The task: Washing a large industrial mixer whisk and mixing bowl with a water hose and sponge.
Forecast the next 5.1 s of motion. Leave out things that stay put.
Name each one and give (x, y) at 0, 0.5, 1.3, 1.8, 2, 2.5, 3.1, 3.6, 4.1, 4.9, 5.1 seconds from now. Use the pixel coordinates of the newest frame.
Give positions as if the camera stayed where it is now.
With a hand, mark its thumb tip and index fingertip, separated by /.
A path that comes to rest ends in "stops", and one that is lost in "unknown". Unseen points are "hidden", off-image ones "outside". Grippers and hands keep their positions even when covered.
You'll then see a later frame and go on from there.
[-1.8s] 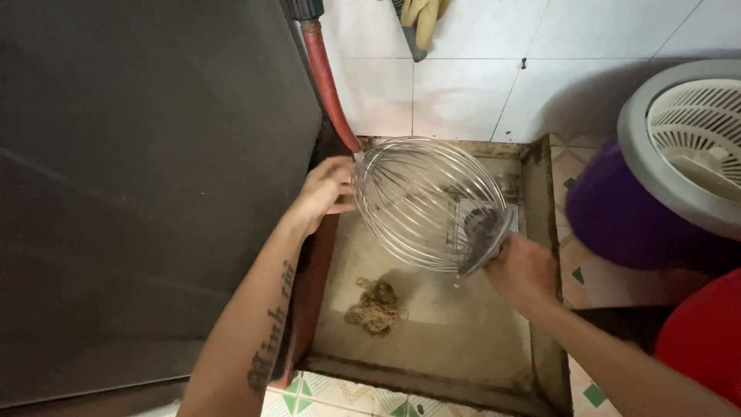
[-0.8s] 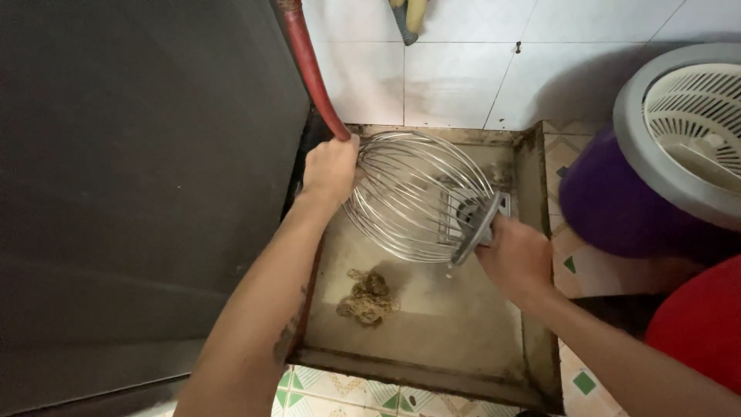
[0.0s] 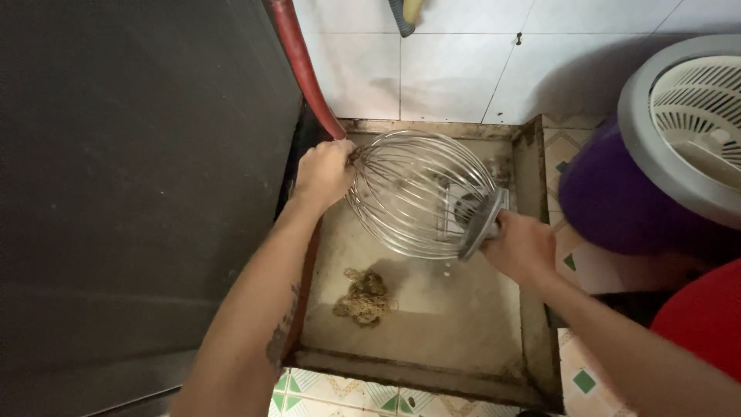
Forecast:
large wire mixer whisk: (424, 196) (407, 203) (425, 191) (418, 201) (414, 205) (411, 210) (414, 205) (420, 204) (418, 204) (385, 194) (401, 200)
left hand: (351, 166)/(353, 151) (326, 130)/(355, 145) (351, 166)/(357, 166) (340, 168)/(340, 160) (344, 153)/(345, 138) (340, 138)/(354, 142) (352, 161)/(354, 138) (352, 156)/(356, 153) (339, 147)/(351, 141) (299, 152)/(306, 140) (319, 145)/(332, 145)
right hand: (481, 242)/(494, 225) (461, 268)/(475, 273) (465, 254)/(480, 242) (459, 267)/(472, 255) (455, 272)/(472, 274) (453, 283)/(465, 285) (464, 272)/(471, 264) (464, 271)/(475, 271) (459, 276)/(471, 279) (449, 242)/(445, 229) (460, 263)/(472, 264)

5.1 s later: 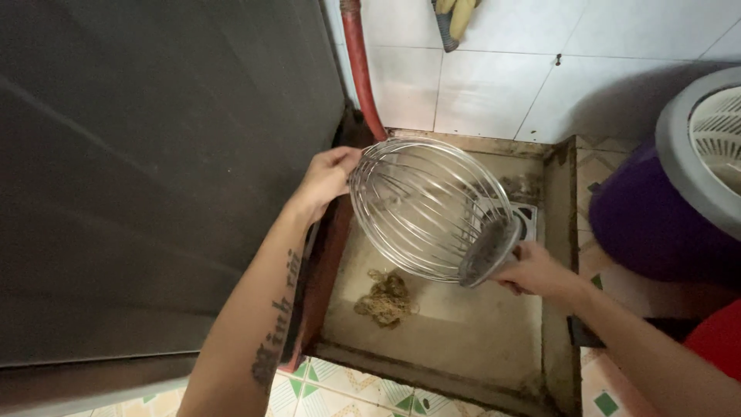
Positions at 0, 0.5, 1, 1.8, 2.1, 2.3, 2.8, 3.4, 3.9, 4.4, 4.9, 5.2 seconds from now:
large wire mixer whisk: (432, 211) (448, 217) (447, 215) (456, 192) (455, 192) (453, 192) (456, 189) (451, 201) (435, 203) (400, 202) (410, 197) (426, 192)
left hand: (356, 154)/(368, 154) (392, 164)/(388, 154) (372, 176)/(374, 158) (379, 159)/(380, 142) (379, 155)/(379, 145) (383, 162)/(388, 151) (374, 161)/(376, 148) (381, 160)/(377, 154) (380, 115)/(373, 116) (396, 114)/(394, 124) (386, 114)/(379, 117) (387, 112)/(371, 106)
right hand: (488, 277)/(500, 279) (498, 285)/(508, 287) (495, 282)/(498, 274) (507, 256)/(519, 242) (498, 255)/(511, 242) (500, 257)/(515, 239) (486, 261)/(506, 254) (480, 282)/(489, 283) (459, 205)/(473, 209) (397, 180)/(403, 155) (413, 192)/(408, 162) (440, 167)/(452, 143)

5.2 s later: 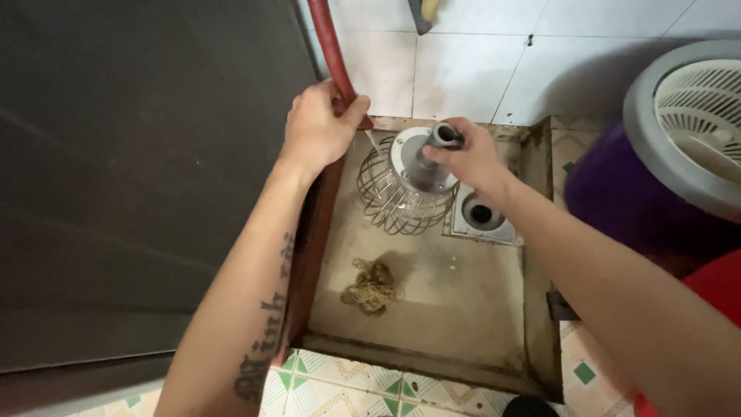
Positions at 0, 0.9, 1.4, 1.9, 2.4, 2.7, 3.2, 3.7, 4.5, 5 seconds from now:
large wire mixer whisk: (409, 180) (419, 171) (415, 281) outside (111, 407) (138, 339) (141, 285) (113, 263) hidden hidden
red water hose: (335, 63) (114, 200) stops
right hand: (422, 154)/(433, 130) (461, 121)/(473, 110) (399, 245)/(409, 192) (347, 377)/(341, 264) (376, 308)/(396, 247) (370, 360)/(398, 300) (378, 363)/(392, 325) (326, 354)/(350, 318) unknown

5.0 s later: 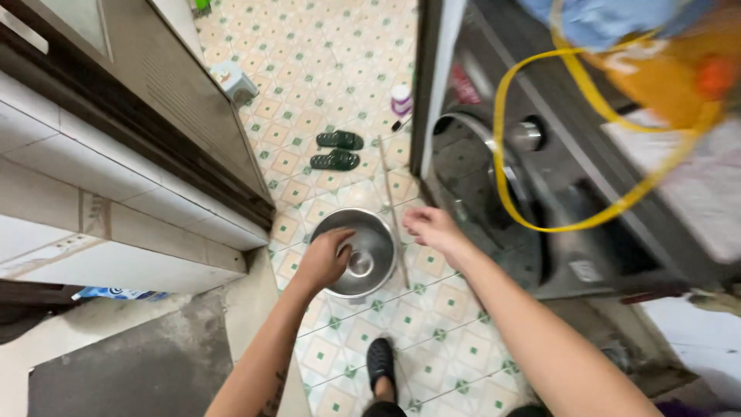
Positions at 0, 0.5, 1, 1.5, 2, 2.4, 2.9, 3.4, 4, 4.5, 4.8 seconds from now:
large steel mixing bowl: (358, 253) (358, 253) (346, 214) (376, 342) (405, 366) (433, 316) (445, 264) (467, 253) (476, 258) (477, 257) (486, 260)
left hand: (351, 247)/(355, 231) (306, 239)/(297, 222) (276, 234)/(267, 233) (296, 314)/(289, 326) (326, 335)/(320, 343) (358, 307)/(352, 303) (384, 281)/(375, 276) (390, 254)/(382, 244) (397, 239)/(387, 232) (405, 217)/(392, 212) (462, 132)/(443, 102)
right hand: (406, 218)/(404, 218) (438, 224)/(441, 212) (447, 230)/(445, 220) (468, 304)/(470, 314) (496, 325)/(496, 334) (515, 273)/(515, 283) (500, 246)/(504, 251) (510, 245)/(513, 241) (515, 243)/(519, 237) (521, 239)/(524, 232) (519, 242)/(520, 240)

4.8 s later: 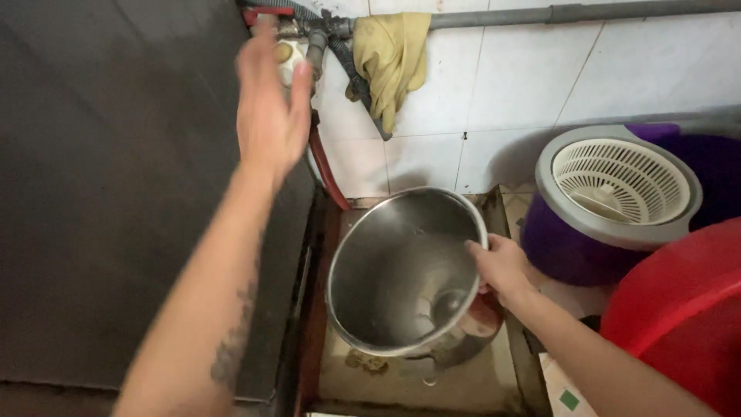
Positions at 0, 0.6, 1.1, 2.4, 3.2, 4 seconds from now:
large steel mixing bowl: (410, 275) (415, 271) (430, 267) (445, 269) stops
white and yellow tap knob: (287, 56) (315, 51) (317, 59) hidden hidden hidden
left hand: (299, 64)/(251, 21) (336, 44)/(312, 50) (355, 280)/(349, 280) (373, 309)/(380, 321) (380, 311)/(388, 326) (381, 311)/(389, 323)
right hand: (470, 243)/(472, 243) (476, 244)/(474, 249) (481, 286)/(480, 307) (458, 316)/(455, 330) (452, 316)/(444, 339) (455, 313)/(451, 334)

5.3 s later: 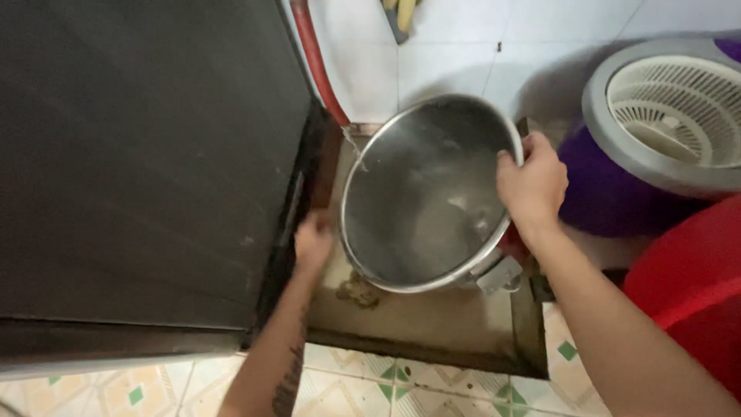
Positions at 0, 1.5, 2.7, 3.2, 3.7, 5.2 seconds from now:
large steel mixing bowl: (431, 195) (410, 270) (420, 264) (418, 265) (421, 269) (406, 262)
tangled yellowish scouring pad: (359, 291) (457, 246) hidden (480, 237) (424, 236) hidden
left hand: (328, 229)/(330, 216) (446, 226)/(451, 223) (433, 262)/(428, 233) (438, 245)/(434, 218) (438, 252)/(439, 239) (404, 239)/(398, 213)
right hand: (502, 150)/(518, 149) (510, 270)/(513, 267) (504, 252)/(516, 256) (505, 247)/(520, 250) (507, 249)/(519, 249) (496, 249)/(505, 250)

